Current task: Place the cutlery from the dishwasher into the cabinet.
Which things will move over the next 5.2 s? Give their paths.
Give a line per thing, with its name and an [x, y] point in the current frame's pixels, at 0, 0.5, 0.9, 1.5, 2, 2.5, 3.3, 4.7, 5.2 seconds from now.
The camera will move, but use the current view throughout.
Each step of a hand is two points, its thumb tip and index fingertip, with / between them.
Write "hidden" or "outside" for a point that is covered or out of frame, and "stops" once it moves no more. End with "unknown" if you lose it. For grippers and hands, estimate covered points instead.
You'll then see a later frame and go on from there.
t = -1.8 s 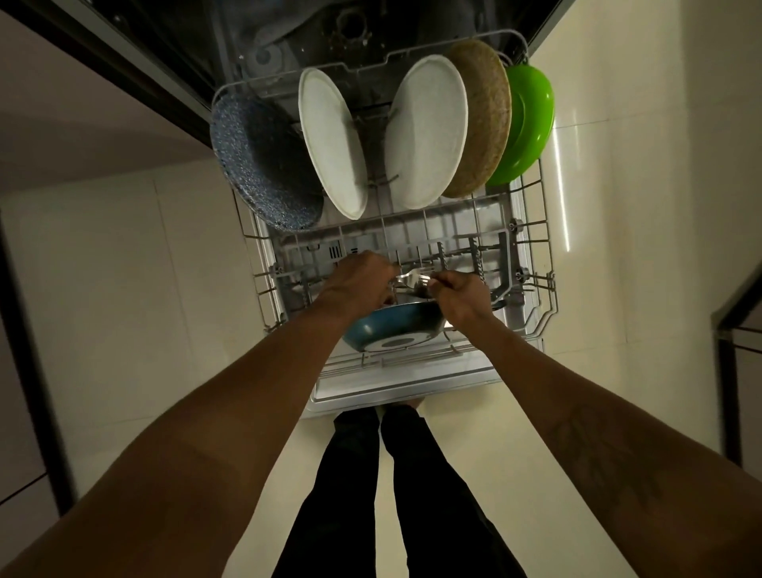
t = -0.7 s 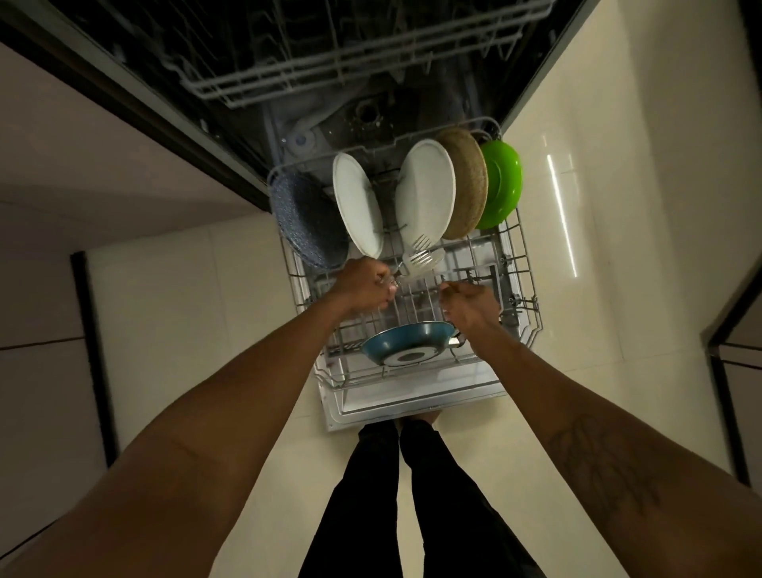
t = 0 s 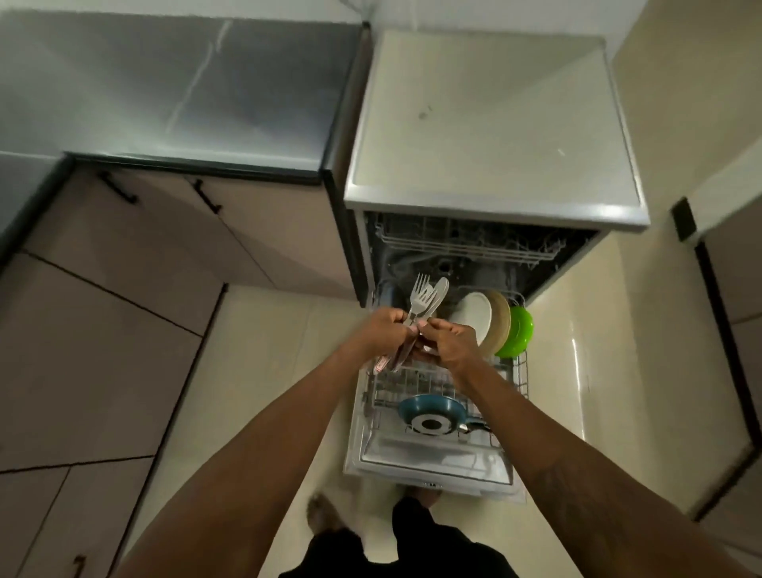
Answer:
steel fork: [408, 316] [215, 289] outside outside outside hidden hidden hidden hidden
steel fork: [413, 313] [209, 289] outside outside outside hidden hidden hidden hidden
steel table knife: [423, 317] [236, 287] outside outside outside hidden hidden outside outside
steel table knife: [426, 319] [242, 287] outside outside hidden hidden hidden hidden hidden
left hand: [414, 327]/[413, 333] [228, 301]/[232, 309] outside outside outside outside unknown
right hand: [415, 325]/[412, 326] [231, 297]/[234, 299] outside outside outside outside unknown

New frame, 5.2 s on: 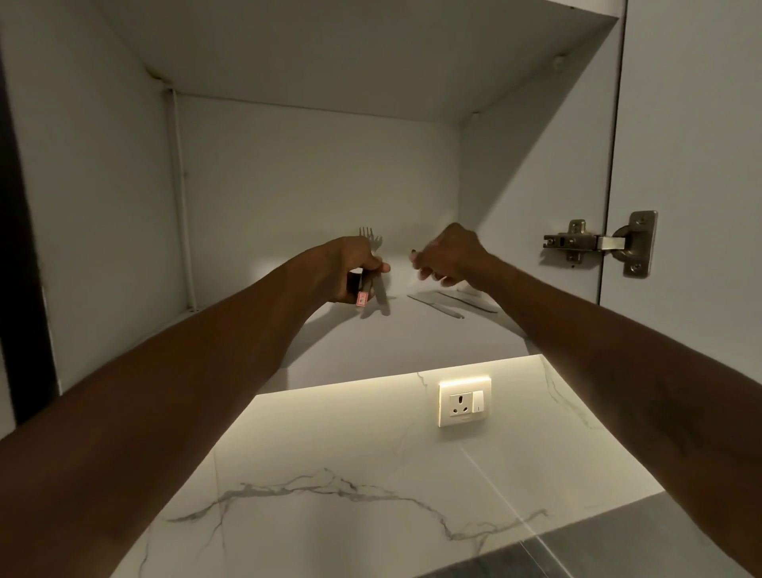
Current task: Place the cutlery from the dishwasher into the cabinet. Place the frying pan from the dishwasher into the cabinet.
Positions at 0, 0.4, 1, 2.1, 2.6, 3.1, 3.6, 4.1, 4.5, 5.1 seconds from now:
steel fork: [362, 272] [361, 283] [343, 269] [354, 310] stops
steel fork: [376, 272] [374, 276] [397, 290] [394, 301] [393, 308] stops
left hand: [372, 267]/[382, 274] [375, 278]/[375, 281] [366, 262]/[372, 261] [354, 303]/[350, 307] [355, 293]/[334, 289] [407, 305]/[357, 287] [662, 465]/[590, 384] unknown
right hand: [413, 256]/[420, 264] [372, 270]/[370, 272] [387, 279]/[384, 281] [394, 300]/[403, 310] [395, 280]/[407, 282] [439, 301]/[440, 300] [660, 398]/[657, 387] unknown

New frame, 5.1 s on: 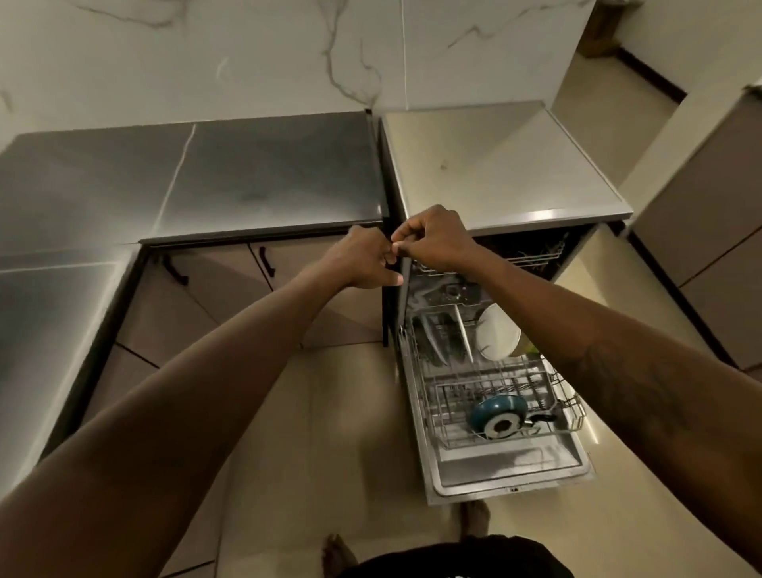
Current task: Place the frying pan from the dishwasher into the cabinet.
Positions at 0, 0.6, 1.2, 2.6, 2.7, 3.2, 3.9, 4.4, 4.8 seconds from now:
teal frying pan: [498, 416] [498, 416] [505, 410] [462, 328] [452, 319] [304, 292] outside outside hidden
left hand: [401, 282]/[388, 272] [497, 329]/[489, 328] [502, 405]/[502, 405] [433, 294]/[442, 296] [419, 278]/[429, 287] [300, 311]/[226, 248] outside unknown
right hand: [398, 251]/[396, 247] [518, 315]/[515, 313] [521, 399]/[518, 398] [521, 334]/[511, 314] [511, 323]/[500, 302] [377, 287]/[366, 262] outside outside unknown

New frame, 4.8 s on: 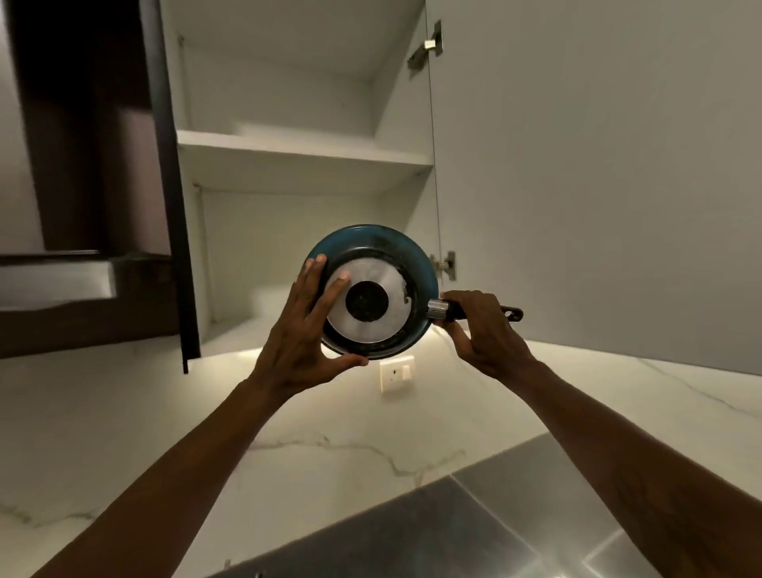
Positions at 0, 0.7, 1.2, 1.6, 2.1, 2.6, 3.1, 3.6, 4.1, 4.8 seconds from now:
teal frying pan: [369, 292] [316, 137] [318, 134] [312, 135] [315, 139] [302, 144] stops
tall brown cabinet door with white inside: [601, 167] [601, 167] [601, 167] [601, 167] [601, 167] [601, 167] [601, 167] [601, 167] [651, 86] [616, 66]
left hand: [369, 358]/[341, 275] [318, 187]/[297, 134] [314, 135]/[302, 123] [309, 119]/[305, 115] [317, 152]/[321, 140] [329, 173]/[322, 144] [407, 220]/[401, 178] [587, 243]/[586, 181] outside [740, 201]/outside
right hand: [441, 323]/[444, 301] [378, 155]/[379, 130] [359, 138]/[350, 125] [356, 141]/[343, 139] [359, 143]/[360, 138] [363, 145]/[374, 171] [421, 204]/[427, 182] [601, 187]/[606, 161] outside outside

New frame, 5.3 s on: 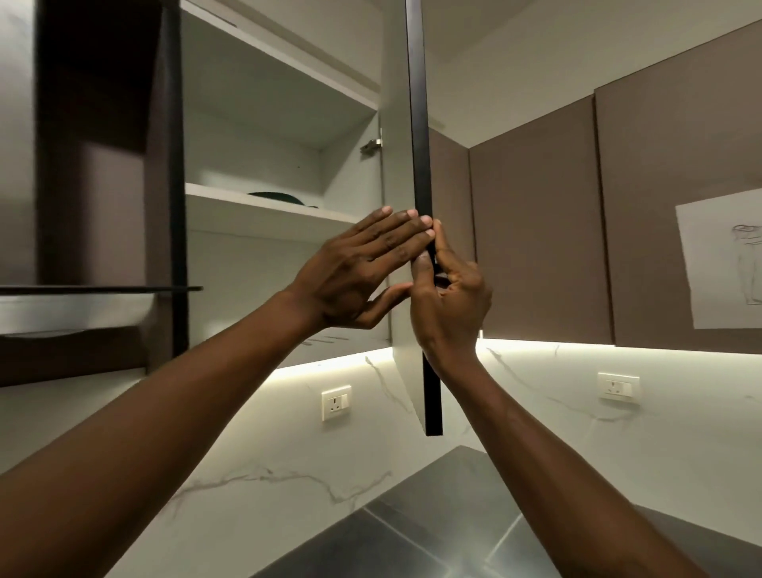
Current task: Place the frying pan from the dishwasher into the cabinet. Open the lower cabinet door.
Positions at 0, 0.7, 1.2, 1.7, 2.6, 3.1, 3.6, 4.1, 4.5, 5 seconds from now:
tall brown cabinet door with white inside: [408, 209] [303, 223] [288, 229] [280, 226] [278, 244] [278, 244] [278, 244] hidden hidden hidden
left hand: [408, 283]/[414, 226] [293, 319]/[307, 271] [258, 328]/[259, 276] [238, 324]/[236, 278] [268, 354]/[259, 304] [434, 416]/[425, 365] [637, 551]/[604, 491] outside outside outside
right hand: [421, 249]/[429, 227] [303, 299]/[297, 287] [251, 314]/[267, 284] [228, 321]/[246, 286] [277, 367]/[277, 330] [441, 442]/[434, 391] [642, 566]/[629, 510] outside outside outside

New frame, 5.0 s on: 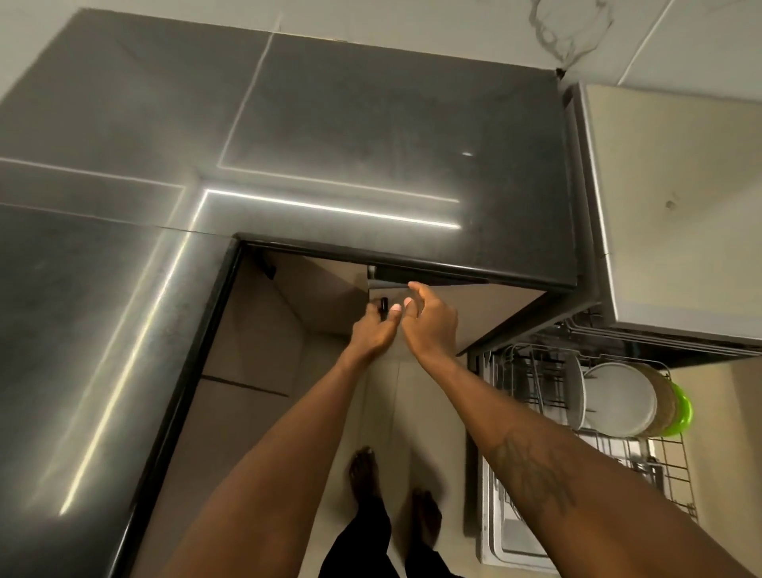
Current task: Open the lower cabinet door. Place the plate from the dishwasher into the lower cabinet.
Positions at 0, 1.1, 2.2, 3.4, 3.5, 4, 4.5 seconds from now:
brown cabinet door with black handle: [458, 316] [494, 383] [551, 392] stops
gray speckled plate: [538, 387] [538, 387] [538, 387] [536, 384] [540, 387] [555, 382] [611, 419]
white plate: [575, 391] [575, 391] [575, 391] [575, 391] [578, 390] [588, 414] [615, 426]
left hand: [399, 308]/[382, 308] [484, 439]/[471, 402] [624, 482]/[597, 432] [540, 392]/[521, 392] [542, 393]/[528, 396] [558, 401]/[554, 404] [594, 446]/[616, 435]
right hand: [412, 301]/[413, 285] [491, 434]/[490, 396] [628, 482]/[610, 438] unknown

